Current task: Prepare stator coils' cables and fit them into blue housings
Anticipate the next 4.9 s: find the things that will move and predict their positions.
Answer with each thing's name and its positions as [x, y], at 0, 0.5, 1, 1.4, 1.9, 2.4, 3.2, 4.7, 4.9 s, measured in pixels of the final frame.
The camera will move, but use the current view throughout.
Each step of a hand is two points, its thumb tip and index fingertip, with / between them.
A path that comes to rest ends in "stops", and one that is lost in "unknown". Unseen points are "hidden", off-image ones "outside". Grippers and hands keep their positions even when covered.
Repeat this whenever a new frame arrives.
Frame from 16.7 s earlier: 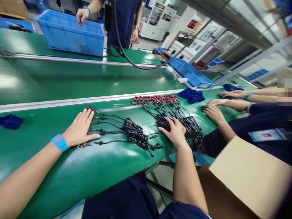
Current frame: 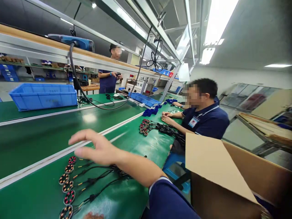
copper stator coil with black cable: [66, 212] [58, 209] [62, 213] outside outside stops
pink stator coil with black cable: [69, 197] [69, 197] [69, 197] [69, 197] [68, 209] [71, 214] outside stops
copper stator coil with black cable: [68, 186] [68, 186] [68, 186] [68, 186] [68, 186] [68, 186] [68, 186] [65, 198] [66, 199]
right hand: [73, 151]/[71, 143] [79, 215]/[75, 199] [75, 210]/[75, 214] [81, 211]/[70, 207] [82, 202]/[73, 192] [80, 198]/[78, 205] [84, 197]/[81, 196] [88, 183]/[77, 172] [85, 179]/[76, 166]

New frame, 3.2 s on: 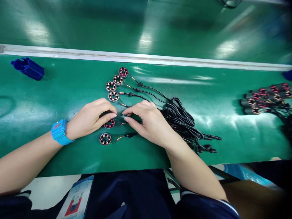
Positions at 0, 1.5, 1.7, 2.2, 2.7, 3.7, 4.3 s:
copper stator coil with black cable: [113, 96] [109, 109] [109, 113] stops
copper stator coil with black cable: [111, 86] [111, 86] [112, 88] [104, 96] [108, 99] [103, 102] [103, 102]
copper stator coil with black cable: [118, 80] [118, 80] [118, 80] [118, 80] [118, 80] [115, 86] [111, 93]
left hand: [115, 116]/[116, 116] [114, 113]/[112, 104] [110, 97]/[111, 89] [109, 99]/[108, 88] [112, 104]/[108, 100] [118, 88]/[117, 79] [118, 79]/[121, 70]
right hand: [126, 119]/[123, 116] [133, 111]/[125, 91] [132, 104]/[127, 83] [116, 106]/[114, 96] [121, 93]/[115, 97] [123, 88]/[125, 90] [143, 82]/[134, 68]

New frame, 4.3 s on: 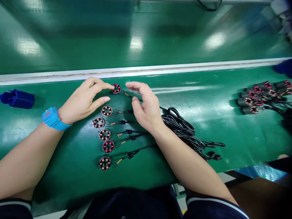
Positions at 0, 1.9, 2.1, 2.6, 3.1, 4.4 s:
copper stator coil with black cable: [105, 163] [105, 163] [105, 163] [105, 163] [105, 163] [102, 169]
pink stator coil with black cable: [108, 146] [108, 146] [108, 146] [108, 146] [108, 146] [103, 153]
pink stator coil with black cable: [116, 89] [108, 103] stops
left hand: [110, 100]/[112, 89] [94, 99]/[93, 90] [84, 111]/[84, 105] [104, 156]/[104, 148] [105, 157]/[101, 145] [118, 178]/[101, 123]
right hand: [135, 100]/[125, 88] [265, 156]/[271, 159] [238, 148]/[246, 152] [196, 150]/[197, 144] [192, 147]/[190, 141] [169, 146]/[174, 122]

